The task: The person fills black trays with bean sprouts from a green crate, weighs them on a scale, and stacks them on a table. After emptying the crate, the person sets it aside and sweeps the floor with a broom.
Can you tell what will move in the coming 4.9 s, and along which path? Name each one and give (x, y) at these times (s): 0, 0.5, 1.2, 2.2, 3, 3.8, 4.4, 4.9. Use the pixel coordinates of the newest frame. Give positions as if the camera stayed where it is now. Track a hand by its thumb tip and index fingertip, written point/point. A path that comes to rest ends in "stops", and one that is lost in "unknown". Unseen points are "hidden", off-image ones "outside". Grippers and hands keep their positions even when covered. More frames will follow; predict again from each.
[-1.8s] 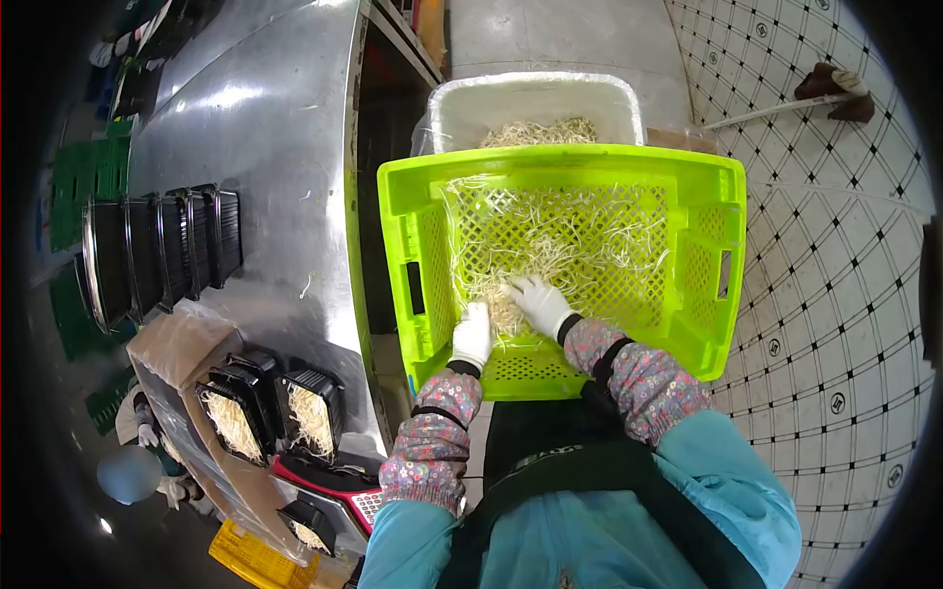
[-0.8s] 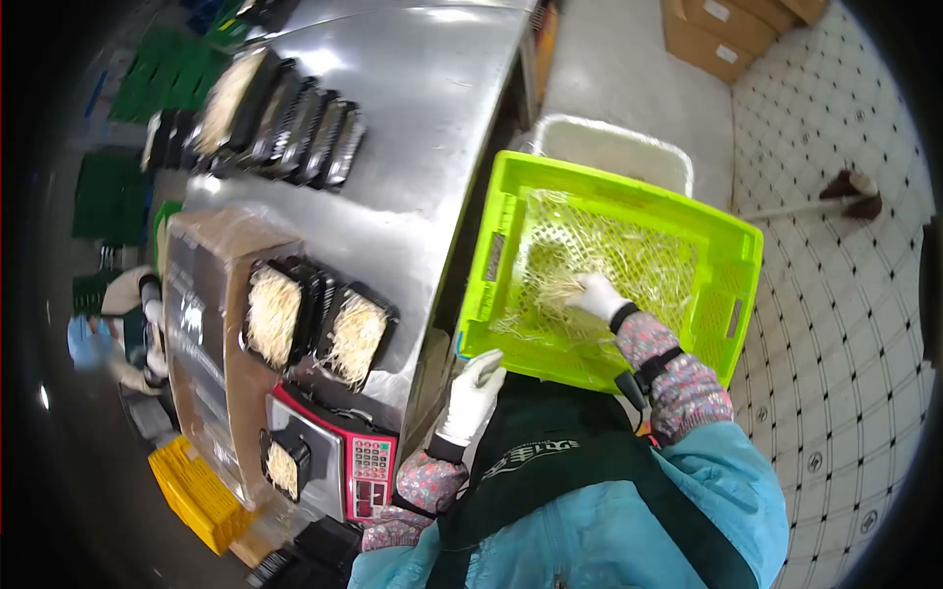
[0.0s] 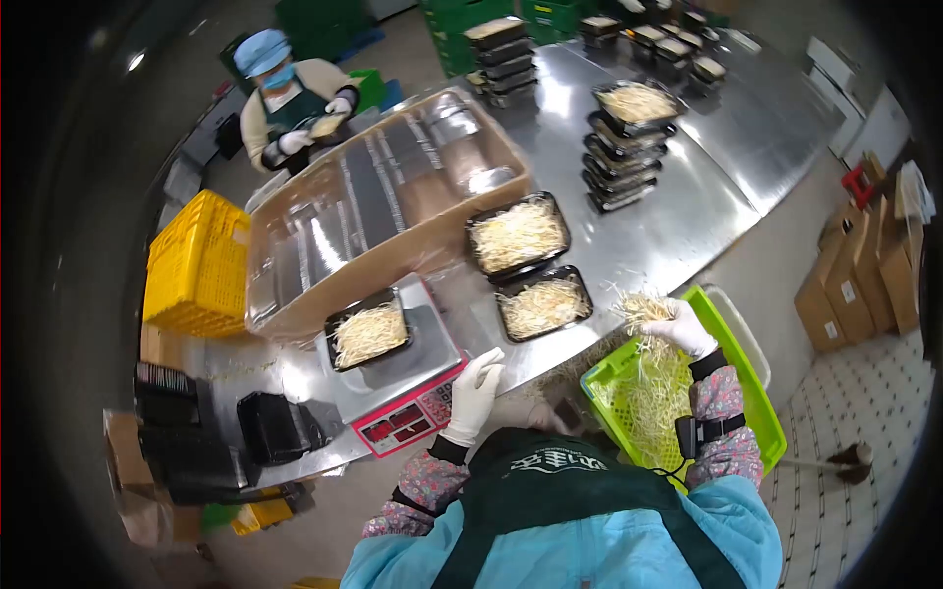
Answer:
green plastic crate: (678, 395) (678, 395) (678, 395) (678, 395) (678, 395) (722, 414) (715, 454) (730, 418)
black plastic tray: (276, 427) (260, 428) (445, 332) (552, 296) stops
large handful of bean sprouts: (642, 312) (608, 272) (575, 249) (553, 295) stops
left hand: (497, 369)/(497, 352) (278, 435)/(269, 436) (416, 380)/(428, 370) (540, 338)/(545, 325) (588, 400)/(596, 378) (682, 339)/(676, 355) (703, 406)/(699, 397) (646, 359)/(645, 373)
right hand: (645, 328)/(641, 311) (583, 293)/(572, 274) (545, 293)/(528, 256) (703, 349)/(700, 339) (687, 351)/(704, 330) (758, 509)/(752, 516) (744, 546)/(731, 549) (785, 512)/(776, 520)

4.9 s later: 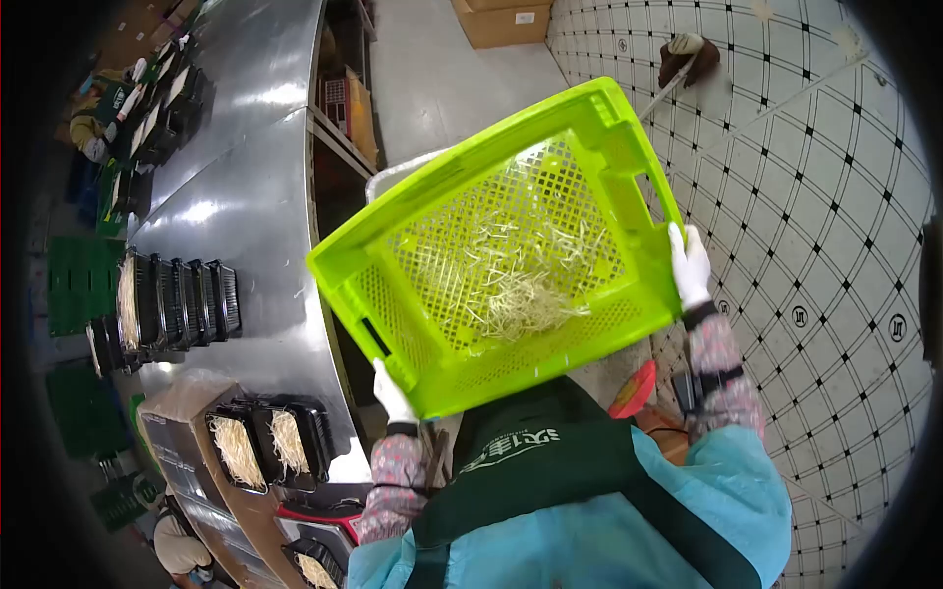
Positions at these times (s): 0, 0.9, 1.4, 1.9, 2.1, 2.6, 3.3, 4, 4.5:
green plastic crate: (501, 250) (488, 296) (486, 298) (473, 300) stops
small handful of bean sprouts: hidden hidden (506, 318) (478, 323) (465, 329) (492, 318) (400, 312) (290, 439) (290, 439)
left hand: (373, 360)/(391, 359) (383, 371)/(389, 373) (387, 400)/(369, 389) (400, 433)/(382, 420) (400, 438)/(386, 425) (404, 446)/(393, 435) (382, 470)/(375, 459) (313, 513)/(297, 507) (286, 469)/(276, 456)
right hand: (675, 229)/(679, 235) (630, 269)/(645, 271) (537, 300)/(561, 271) (486, 328)/(476, 320) (468, 337)/(448, 326) (503, 316)/(486, 304) (393, 327)/(383, 318) (271, 422)/(250, 414) (512, 280)/(521, 267)

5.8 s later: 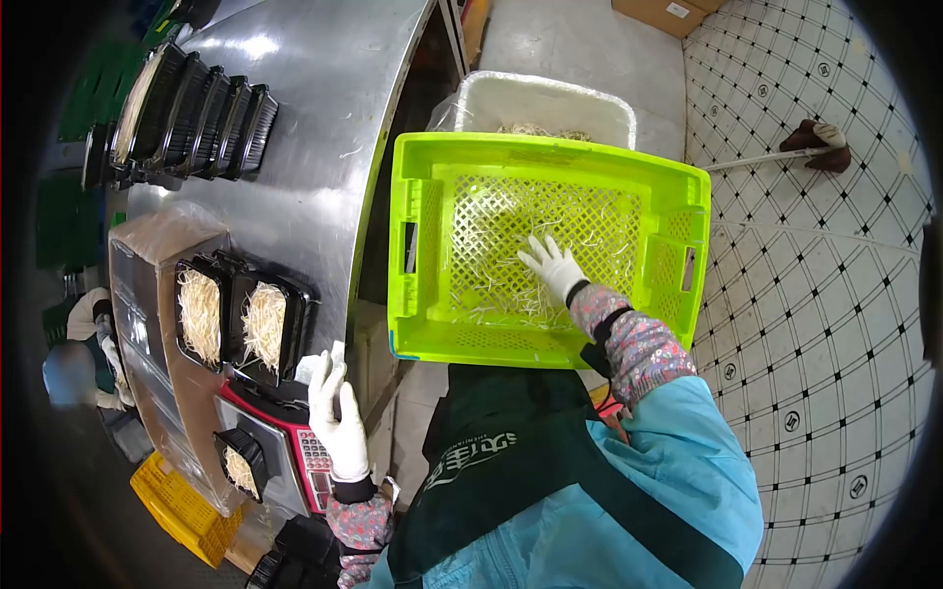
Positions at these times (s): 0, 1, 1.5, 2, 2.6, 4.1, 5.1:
green plastic crate: (547, 247) (547, 247) (547, 247) (547, 247) (556, 247) (644, 327) (644, 327)
small handful of bean sprouts: (530, 287) (234, 374) (260, 339) stops
left hand: (345, 388)/(343, 366) (278, 427)/(260, 412) (263, 373)/(236, 370) (257, 380)/(242, 376) (408, 323)/(399, 317) (488, 314)/(489, 302) (560, 382)/(565, 372)
right hand: (550, 289)/(525, 249) (263, 347)/(224, 339) (284, 372)/(268, 367) (335, 274)/(311, 237) (683, 300)/(683, 305) (639, 403)/(644, 406) (619, 567)/(625, 570)

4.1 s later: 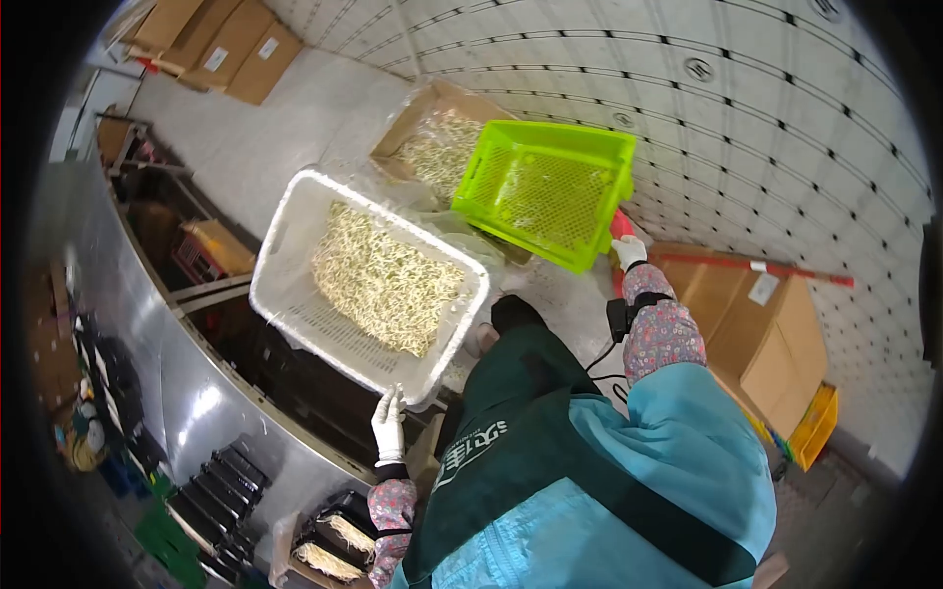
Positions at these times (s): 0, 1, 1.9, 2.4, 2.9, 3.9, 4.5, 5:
red broom: (685, 259) (685, 259) (698, 244) (675, 256) (609, 254) (542, 338) (481, 406) (473, 388)
left hand: (395, 399)/(393, 388) (495, 357)/(494, 344) (605, 355)/(596, 342) (701, 359)/(691, 329) (721, 360)/(720, 356) (598, 495)/(595, 503) (548, 562)/(551, 564) (501, 542)/(516, 547)
right hand: (611, 243)/(620, 236) (773, 357)/(783, 351) (819, 271)/(815, 264) (784, 271)/(780, 282) (671, 324)/(678, 323) (553, 452)/(557, 443) (511, 518)/(510, 512) (488, 504)/(491, 496)

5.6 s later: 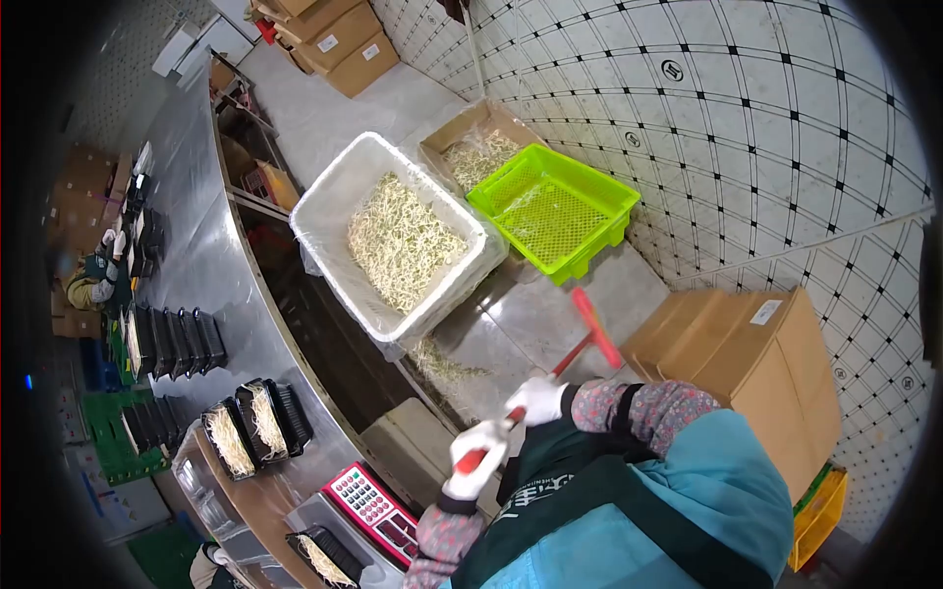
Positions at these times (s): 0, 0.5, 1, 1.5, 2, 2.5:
red broom: (560, 368) (477, 387) (438, 395) (466, 380) (467, 381) (641, 312)
left hand: (506, 450)/(497, 458) (431, 457)/(433, 468) (427, 453)/(425, 468) (406, 457)/(423, 479) (449, 421)/(455, 448) (617, 395)/(609, 396)
right hand: (513, 422)/(514, 419) (438, 439)/(435, 437) (408, 443)/(410, 440) (425, 443)/(428, 436) (430, 438)/(429, 430) (590, 362)/(590, 359)

